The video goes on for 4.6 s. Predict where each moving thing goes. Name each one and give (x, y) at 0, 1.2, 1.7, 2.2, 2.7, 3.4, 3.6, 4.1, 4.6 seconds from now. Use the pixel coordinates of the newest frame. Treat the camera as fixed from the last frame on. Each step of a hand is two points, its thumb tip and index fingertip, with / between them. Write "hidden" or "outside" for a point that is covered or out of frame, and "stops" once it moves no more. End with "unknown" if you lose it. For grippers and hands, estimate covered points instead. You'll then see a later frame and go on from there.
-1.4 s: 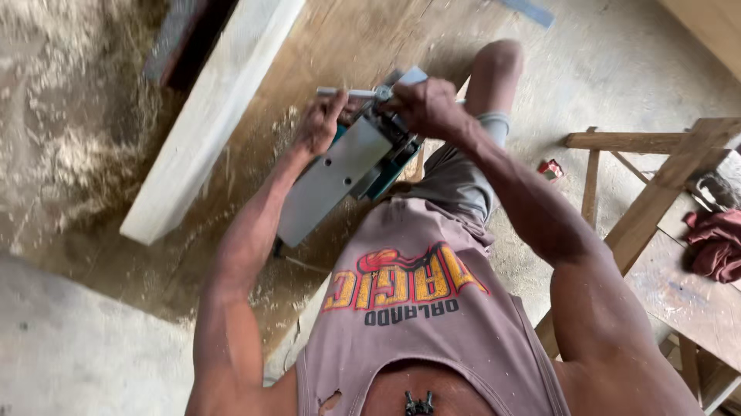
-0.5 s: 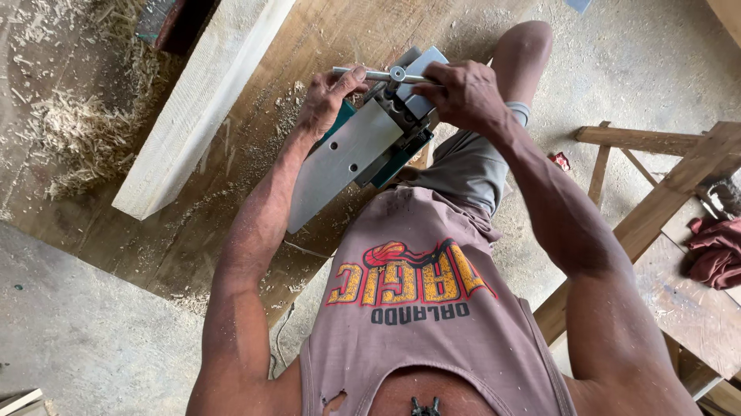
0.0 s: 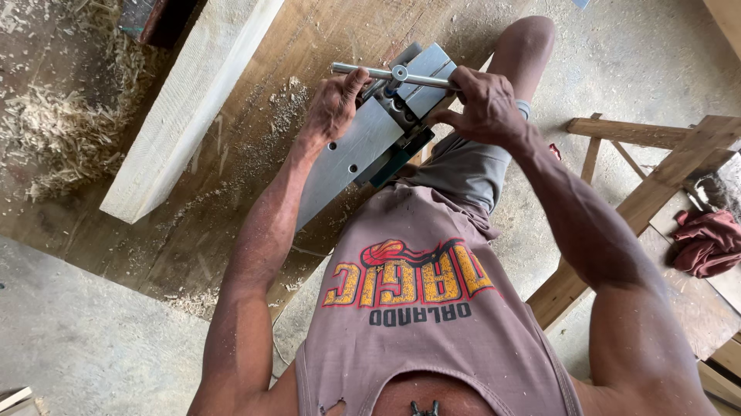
metal T-handle socket wrench: (401, 75) (398, 69) (415, 64) (415, 78) (419, 81) (414, 86) (411, 85) (429, 95) (430, 86)
left hand: (356, 81)/(367, 96) (352, 80)/(368, 74) (377, 82)/(378, 70) (382, 89)/(379, 80) (392, 99)/(392, 69) (379, 74)/(382, 68) (379, 64)/(385, 53) (390, 92)/(387, 67) (385, 90)/(385, 67)
right hand: (431, 121)/(456, 92) (423, 101)/(445, 78) (394, 71)/(397, 68) (389, 93)/(393, 84) (392, 92)/(403, 84) (395, 96)/(407, 81) (396, 94)/(410, 81) (410, 105)/(421, 94) (413, 107)/(411, 99)

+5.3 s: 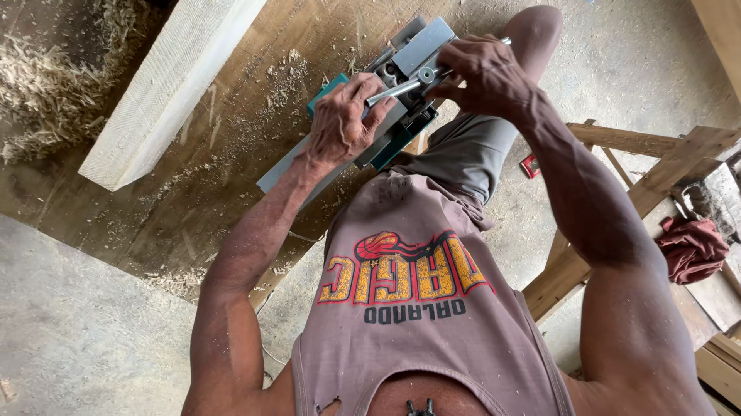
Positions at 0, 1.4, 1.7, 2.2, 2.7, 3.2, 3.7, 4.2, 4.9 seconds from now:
teal and grey electric planer: (380, 118) (374, 120) (375, 116) (372, 121) (371, 120) (372, 127) (374, 115) (347, 122) (348, 118)
metal T-handle socket wrench: (427, 76) (422, 78) (420, 68) (410, 50) (410, 51) (410, 57) (404, 39) (412, 11) (459, 58)
left hand: (390, 105)/(378, 92) (387, 98)/(367, 88) (385, 84)/(373, 71) (381, 81)/(371, 67) (368, 54)/(369, 67) (367, 51)/(383, 44) (366, 31)/(373, 49) (402, 134)/(426, 106) (416, 166)/(413, 113)
right hand: (430, 97)/(447, 73) (419, 99)/(424, 80) (407, 81)/(409, 69) (390, 63)/(405, 52) (405, 65)/(415, 62) (423, 69)/(429, 74) (410, 55)/(409, 42) (426, 7)/(419, 9) (455, 66)/(456, 62)

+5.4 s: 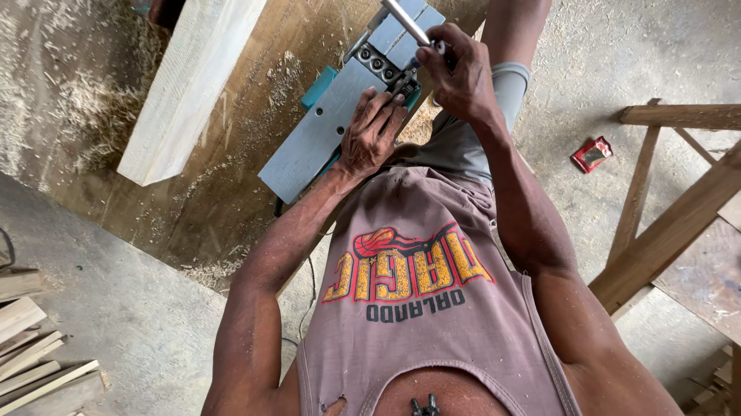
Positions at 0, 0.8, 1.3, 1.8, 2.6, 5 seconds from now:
teal and grey electric planer: (345, 113) (353, 113) (365, 107) (371, 116) (370, 113) (352, 109)
metal T-handle socket wrench: (424, 39) (412, 55) (411, 53) (416, 60) (405, 33) hidden
left hand: (401, 123)/(402, 105) (414, 127)/(417, 104) (358, 50)/(373, 45) (360, 56)/(376, 42) (377, 57)/(382, 42) (336, 173)/(322, 123)
right hand: (419, 49)/(426, 46) (395, 64)/(401, 51) (416, 67)/(435, 66) (426, 69)/(436, 76) (392, 49)/(401, 38) outside

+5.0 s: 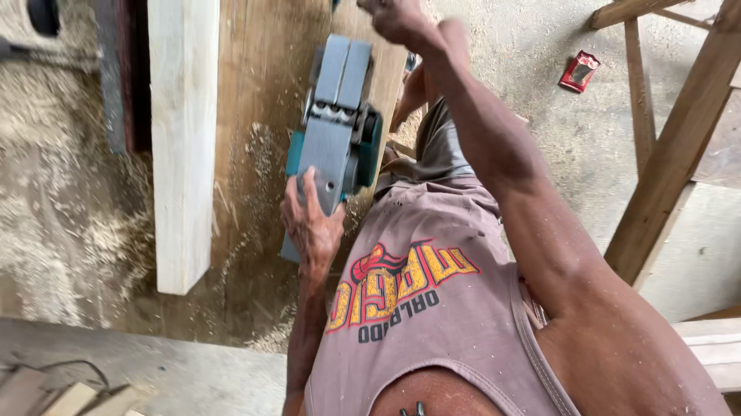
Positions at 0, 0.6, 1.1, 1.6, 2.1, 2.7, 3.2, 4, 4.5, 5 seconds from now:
teal and grey electric planer: (330, 144) (294, 177) (298, 189) (302, 218) (330, 198) (336, 183) (349, 135) (360, 125) (344, 98) (321, 71)
metal T-handle socket wrench: hidden (314, 6) (306, 0) (306, 0) (306, 0) (306, 0) (306, 0) outside outside outside
left hand: (340, 207)/(309, 170) (297, 256)/(260, 232) (293, 266)/(267, 236) (324, 283)/(311, 273) (385, 225)/(374, 226) (402, 199)/(390, 203) (415, 131)/(409, 143) (431, 129)/(419, 127) (427, 77)/(407, 79) (378, 32)/(370, 23)
right hand: outside/(361, 4) (319, 36)/(300, 21) (350, 193)/(334, 192) outside outside outside outside outside outside (386, 33)/(357, 40)

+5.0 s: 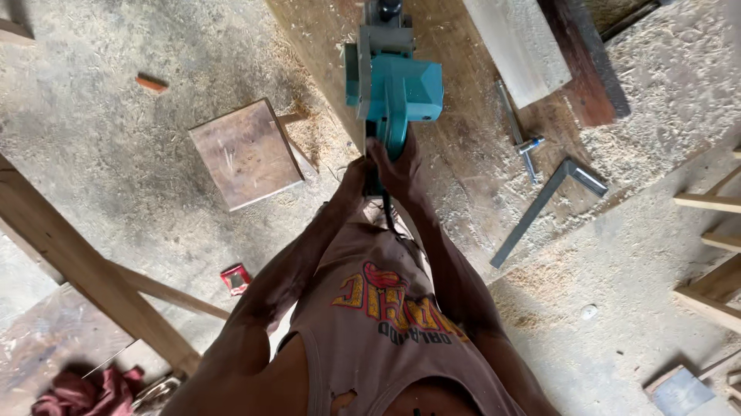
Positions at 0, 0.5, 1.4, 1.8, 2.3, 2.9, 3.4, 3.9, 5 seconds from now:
teal and grey electric planer: (394, 90) (414, 111) (411, 118) (416, 123) (433, 181) (440, 207) (437, 208) (434, 213) (399, 140)
pale wooden plank: (516, 44) (516, 44) (516, 44) (516, 44) (516, 44) outside (380, 29) (363, 20) (363, 20)
left hand: (381, 153)/(390, 155) (326, 234)/(324, 226) (273, 223)/(276, 219) (276, 236)/(279, 233) (436, 66)/(456, 52) (485, 50)/(544, 22) (374, 15)/(401, 14) (334, 107)/(336, 95) (322, 146)/(324, 135)
right hand: (374, 143)/(388, 127) (409, 151)/(418, 130) (404, 164)/(409, 152) (410, 170)/(416, 158) (432, 236)/(445, 215) (430, 259)/(445, 240) (424, 256)/(433, 251) (430, 281)/(440, 268) (402, 197)/(408, 195)

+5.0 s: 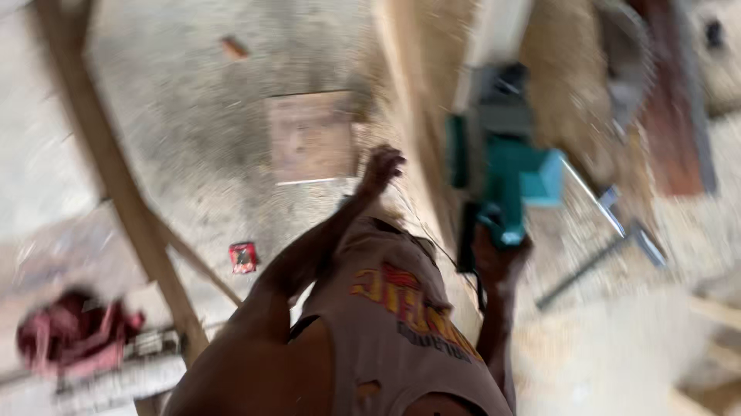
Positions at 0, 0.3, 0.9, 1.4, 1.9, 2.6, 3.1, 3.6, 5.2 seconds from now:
teal and grey electric planer: (500, 164) (494, 171) (477, 170) (454, 156) (449, 130) (442, 113) (440, 108) (455, 138) hidden
left hand: (405, 151)/(409, 142) (423, 155)/(427, 153) (455, 73)/(464, 61) (462, 62)/(459, 53) (453, 45)/(470, 31) (459, 31)/(471, 12) (456, 29)/(472, 13) (488, 80)/(498, 56) (407, 318)/(410, 314)
right hand: (485, 221)/(490, 221) (476, 233)/(488, 229) (450, 230)/(463, 221) (436, 215)/(470, 205) (417, 191)/(448, 183) (410, 174)/(440, 158) (403, 168)/(428, 159) (414, 177)/(448, 162) unknown

